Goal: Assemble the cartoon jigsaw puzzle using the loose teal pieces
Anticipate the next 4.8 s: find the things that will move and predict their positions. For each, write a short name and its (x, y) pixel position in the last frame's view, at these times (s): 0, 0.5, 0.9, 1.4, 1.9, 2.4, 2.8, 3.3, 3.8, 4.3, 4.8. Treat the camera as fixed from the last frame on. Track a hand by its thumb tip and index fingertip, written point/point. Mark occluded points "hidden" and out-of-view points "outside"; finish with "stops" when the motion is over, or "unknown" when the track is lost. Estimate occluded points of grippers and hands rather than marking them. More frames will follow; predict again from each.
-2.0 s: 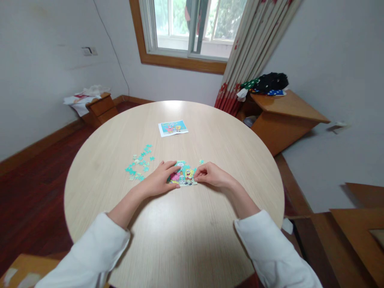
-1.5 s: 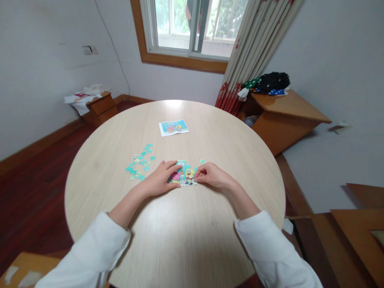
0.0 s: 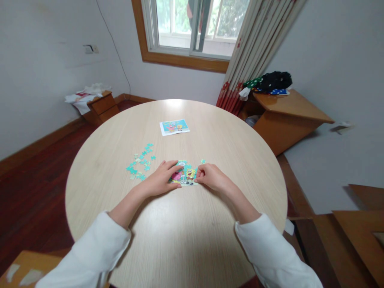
left hand: (180, 186)/(184, 168) (181, 183)/(184, 168) (163, 160)/(165, 161) (164, 165)/(166, 162) (164, 165)/(165, 162) (163, 165)/(164, 163) (164, 165)/(165, 162) (164, 164)/(165, 161) (137, 151)/(138, 152) (138, 165)/(133, 162) (136, 165)/(133, 164)
right hand: (196, 180)/(198, 181) (198, 170)/(202, 172) (205, 163)/(204, 165) (207, 161)/(203, 162) (208, 162)/(204, 159) (204, 164)/(203, 161) (206, 163)/(204, 161) stops

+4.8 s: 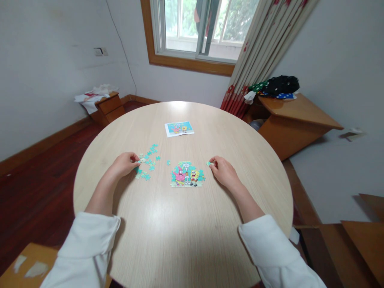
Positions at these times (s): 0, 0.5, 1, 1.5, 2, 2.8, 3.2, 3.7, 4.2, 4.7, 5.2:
teal jigsaw piece: (142, 161) (142, 160) (148, 157) (163, 166) (171, 167) (187, 170) (201, 164) (199, 166) stops
left hand: (141, 164)/(138, 163) (142, 164)/(139, 163) (150, 158)/(151, 156) (166, 168)/(167, 166) (175, 169)/(170, 166) (188, 172)/(183, 171) (174, 159)/(173, 163) (166, 156)/(170, 159) stops
right hand: (212, 165)/(209, 163) (211, 165)/(210, 163) (212, 165)/(210, 163) (213, 164)/(210, 160) (204, 162)/(198, 161) (190, 170)/(185, 168) (202, 165)/(198, 162) (199, 166)/(195, 164) (198, 167)/(195, 165) (198, 168)/(195, 166) (200, 167)/(198, 164)

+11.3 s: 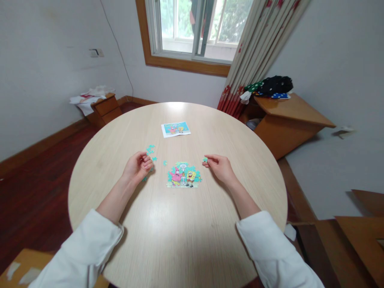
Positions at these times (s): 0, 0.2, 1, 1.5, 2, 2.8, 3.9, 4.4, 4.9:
partly assembled cartoon jigsaw puzzle: (184, 176) (184, 176) (184, 176) (184, 176) (184, 176) (184, 176) (186, 180) (188, 182) (187, 183)
teal and white jigsaw piece: (205, 159) (205, 159) (205, 159) (203, 160) (199, 161) (181, 172) (168, 163) stops
left hand: (149, 154)/(140, 157) (148, 155)/(140, 157) (148, 154)/(140, 157) (148, 155)/(140, 157) (150, 153)/(143, 157) (183, 178)/(183, 171) (170, 166)/(169, 161) (171, 169)/(171, 163) (171, 169)/(168, 163)
right hand: (205, 159)/(203, 157) (204, 159)/(202, 157) (204, 160)/(201, 157) (203, 160)/(200, 157) (199, 162)/(199, 158) (182, 172)/(183, 170) (188, 185)/(183, 172) (192, 186)/(186, 177) (191, 186)/(186, 177)

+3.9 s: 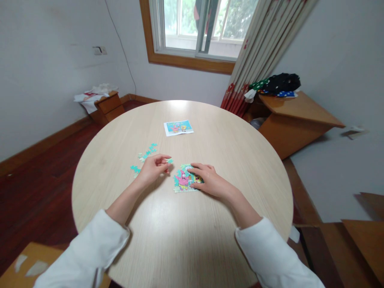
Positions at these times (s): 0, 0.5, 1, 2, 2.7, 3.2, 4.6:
teal and white jigsaw piece: (170, 162) (172, 163) (170, 163) (170, 163) (154, 153) (158, 157) (166, 162)
left hand: (173, 165)/(171, 159) (174, 168)/(173, 161) (174, 168)/(170, 162) (172, 163)/(173, 160) (161, 153)/(157, 152) (160, 156)/(161, 153) (167, 163)/(169, 160)

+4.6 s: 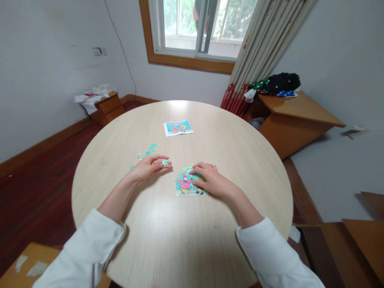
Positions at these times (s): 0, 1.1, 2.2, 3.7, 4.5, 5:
teal and white jigsaw piece: (165, 162) (170, 168) (167, 166) (171, 166) (172, 169) (174, 169)
left hand: (167, 163)/(168, 160) (172, 169)/(171, 166) (168, 164)/(165, 165) (172, 167)/(172, 165) (169, 169)/(175, 168) (171, 167)/(175, 166)

